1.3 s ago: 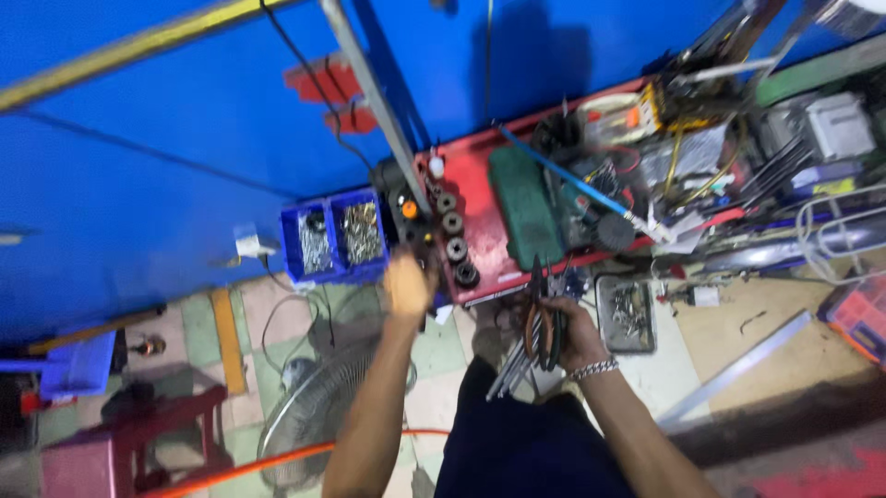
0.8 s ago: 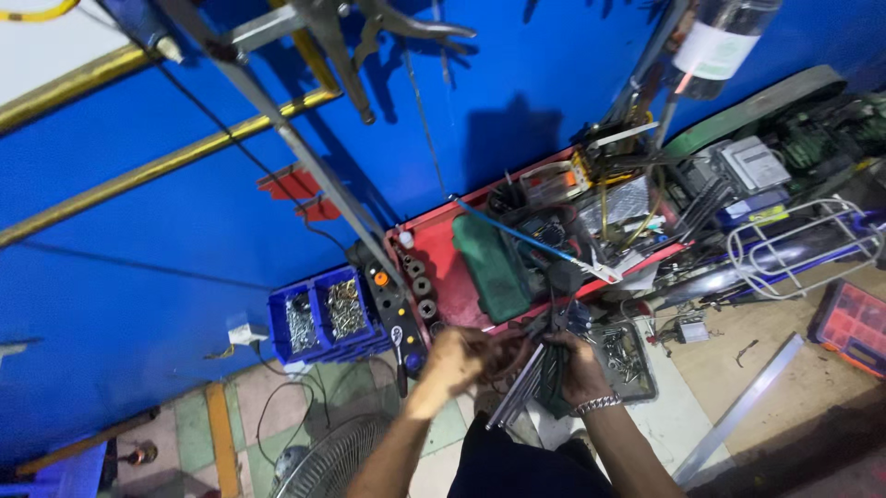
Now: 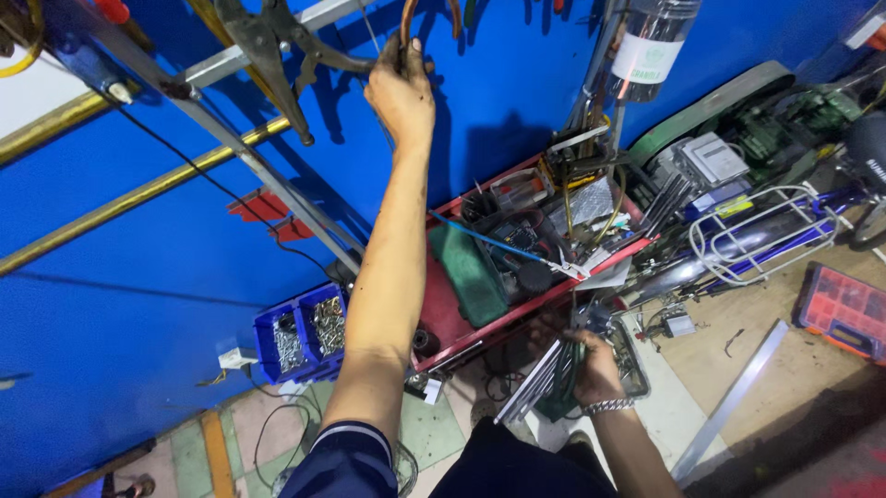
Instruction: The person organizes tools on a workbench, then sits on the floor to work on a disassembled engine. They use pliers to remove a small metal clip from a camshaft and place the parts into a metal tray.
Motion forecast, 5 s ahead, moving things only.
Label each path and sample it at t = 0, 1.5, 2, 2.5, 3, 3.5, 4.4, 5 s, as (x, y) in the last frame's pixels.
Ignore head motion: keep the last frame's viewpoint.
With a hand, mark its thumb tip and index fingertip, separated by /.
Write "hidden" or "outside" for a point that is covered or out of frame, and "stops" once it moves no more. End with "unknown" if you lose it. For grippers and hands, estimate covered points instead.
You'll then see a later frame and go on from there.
hex key set in holder: (543, 376) (524, 371) (467, 400) (483, 432) (471, 415) (440, 381) (450, 440) (429, 421)
small pronged metal tool: hidden (446, 215) (345, 385) (385, 363) hidden hidden hidden hidden
left hand: (415, 37)/(405, 27) (463, 250)/(460, 238) (340, 395)/(335, 394) (393, 364)/(391, 364) (411, 334)/(414, 325) (355, 357)/(353, 356) (432, 428)/(424, 434) (426, 437)/(423, 432)
right hand: (571, 332)/(544, 319) (545, 317)/(513, 312) (461, 363)/(444, 372) (475, 395)/(473, 409) (465, 379)/(463, 393) (433, 359)/(426, 363) (468, 445)/(455, 448) (436, 421)/(422, 418)

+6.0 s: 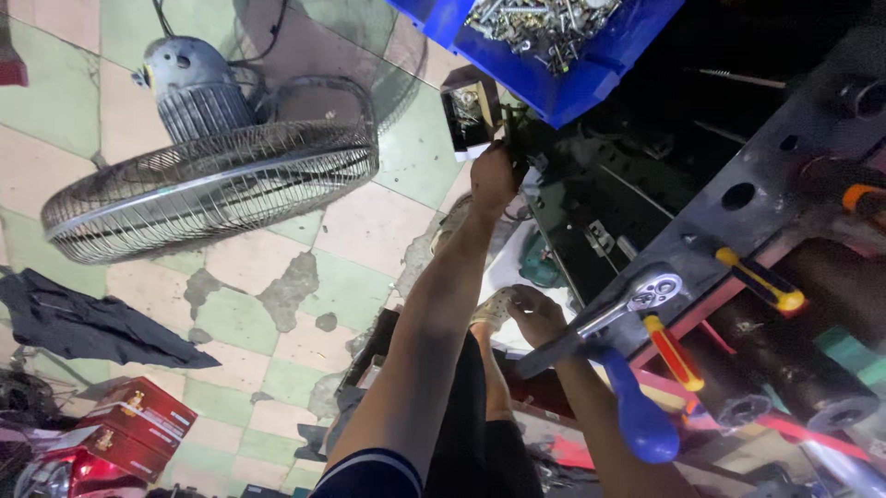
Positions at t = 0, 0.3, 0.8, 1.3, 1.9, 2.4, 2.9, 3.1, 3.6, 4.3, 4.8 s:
left hand: (526, 159)/(520, 145) (524, 155)/(516, 145) (512, 205)/(501, 198) (514, 444)/(500, 400) outside outside outside outside outside outside outside
right hand: (509, 307)/(513, 289) (509, 301)/(510, 287) (520, 310)/(516, 292) (568, 483)/(484, 457) outside outside outside outside outside outside outside

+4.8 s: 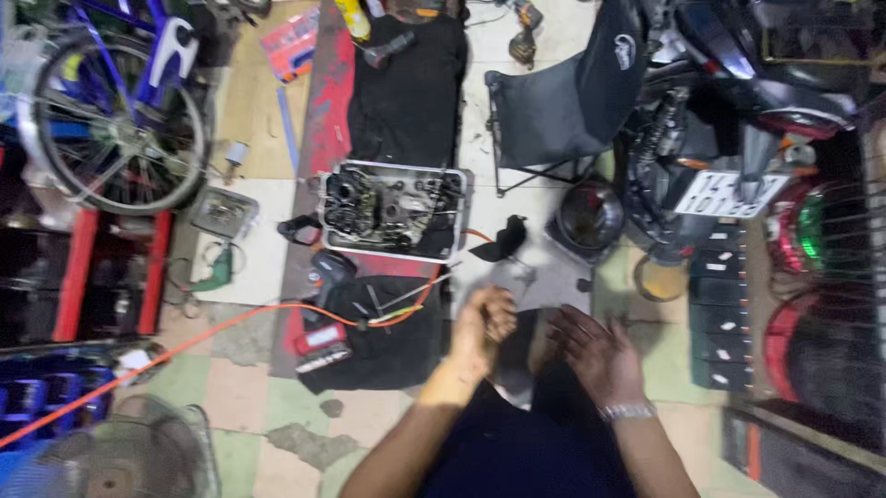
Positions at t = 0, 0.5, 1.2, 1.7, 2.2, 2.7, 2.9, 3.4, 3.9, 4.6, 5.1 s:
black folding chair: (561, 111) (561, 111) (561, 111) (561, 111) (517, 106) (513, 134) (508, 122) (497, 131) stops
small black rag: (438, 238) (438, 238) (438, 238) (438, 238) (438, 238) (438, 238) (438, 238) (433, 237) (429, 236) (433, 128) (432, 125)
left hand: (489, 286)/(506, 296) (497, 223)/(515, 227) (433, 63)/(447, 59) (413, 52)/(421, 39) (487, 134)/(486, 142) (512, 147)/(502, 155) (492, 112)/(483, 117) (435, 185)/(432, 188) (438, 229)/(429, 250) (440, 129)/(421, 129) (454, 120)/(425, 131)
right hand: (611, 312)/(562, 308) (626, 184)/(577, 206) outside outside (474, 91)/(474, 98) (496, 95)/(494, 101) (474, 112)/(471, 116) (466, 116)/(460, 121) (447, 154)/(445, 153) (427, 123)/(422, 132) (433, 123)/(441, 121)

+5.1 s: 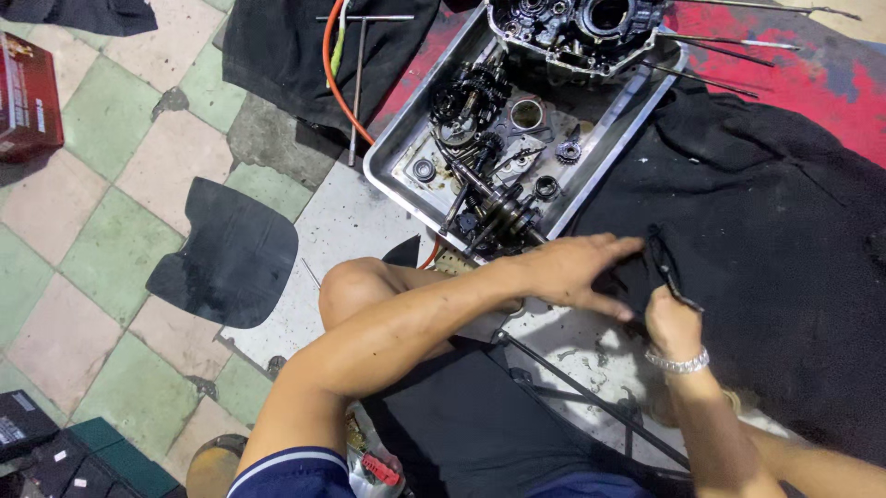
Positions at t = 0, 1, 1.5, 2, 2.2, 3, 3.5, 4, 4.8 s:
small black rag: (645, 277) (581, 315) (597, 234) (434, 167) (421, 175) stops
steel bowl with wire brush: (371, 463) (371, 463) (371, 463) (371, 463) (371, 463) (371, 463) (371, 463) (366, 444) (283, 333)
shallow metal tray: hidden hidden hidden hidden hidden hidden (332, 395) (332, 395) (372, 436)
left hand: (619, 319)/(631, 239) (572, 290)/(578, 288) (607, 248)/(598, 211) (428, 180)/(420, 153) (436, 151)/(409, 126) (430, 120)/(428, 100) (343, 171)/(333, 160) (329, 423)/(312, 418) (263, 383)/(265, 379)
right hand: (657, 292)/(652, 310) (603, 325)/(580, 282) (583, 261)/(599, 216) (545, 255)/(546, 236) (551, 253)/(550, 236) (579, 240)/(576, 230) (525, 216)/(524, 202) (340, 341)/(344, 327) (401, 385)/(409, 373)

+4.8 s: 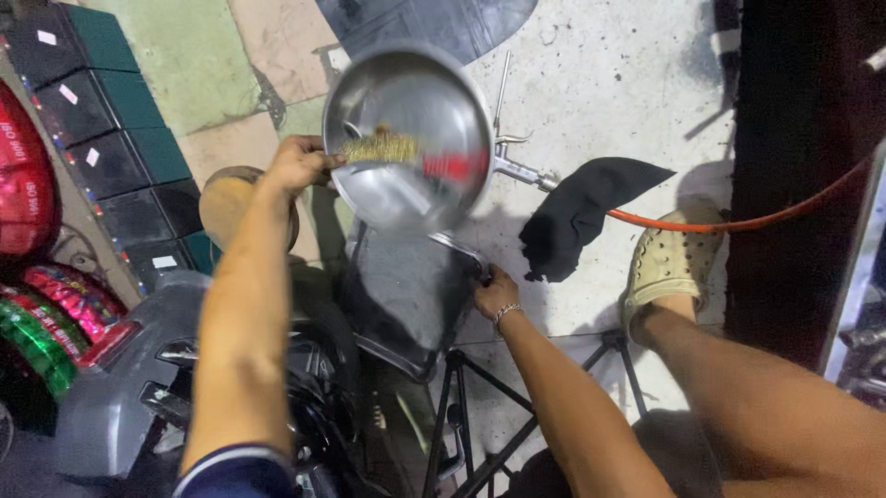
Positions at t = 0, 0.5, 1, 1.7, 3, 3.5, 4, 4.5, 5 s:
steel bowl with wire brush: (408, 138) (372, 91) stops
shallow metal tray: (408, 297) (412, 265) outside outside outside outside stops
left hand: (336, 161)/(339, 155) (334, 167)/(337, 186) (429, 31)/(401, 14) outside outside outside outside outside outside
right hand: (471, 280)/(484, 271) (493, 232)/(504, 223) unknown

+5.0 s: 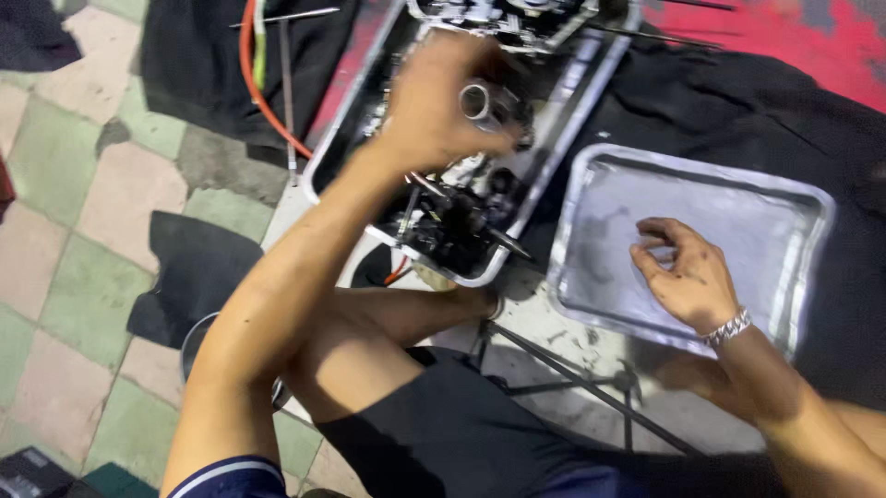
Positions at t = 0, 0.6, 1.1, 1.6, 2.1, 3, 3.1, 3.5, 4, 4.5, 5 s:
flat black gear: (509, 118) (627, 210) stops
small metal ring clip: hidden hidden hidden (517, 135) (613, 248) (613, 248) (613, 248) hidden hidden hidden hidden
shaft with gears: (399, 90) (399, 90) (399, 90) (399, 90) (399, 90) (388, 82) (411, 86) (680, 265) (710, 288) (720, 300) (715, 300)
left hand: (502, 134)/(490, 51) (598, 203)/(619, 179) (365, 127)/(375, 117) (517, 157)/(516, 110) (492, 139)/(494, 111) (390, 43)/(396, 48) (428, 59)/(434, 65) (680, 296)/(712, 246) (704, 311)/(719, 268) (708, 316)/(732, 281) (702, 314)/(720, 278)
right hand: (634, 253)/(643, 226) (661, 294)/(671, 264) (550, 233)/(553, 209) (630, 269)/(638, 249) (650, 271)/(659, 250) (635, 271)/(642, 251) (631, 268)/(638, 248) (684, 279)/(679, 244) (721, 311)/(714, 278) (735, 333)/(736, 282) (729, 336)/(733, 283)

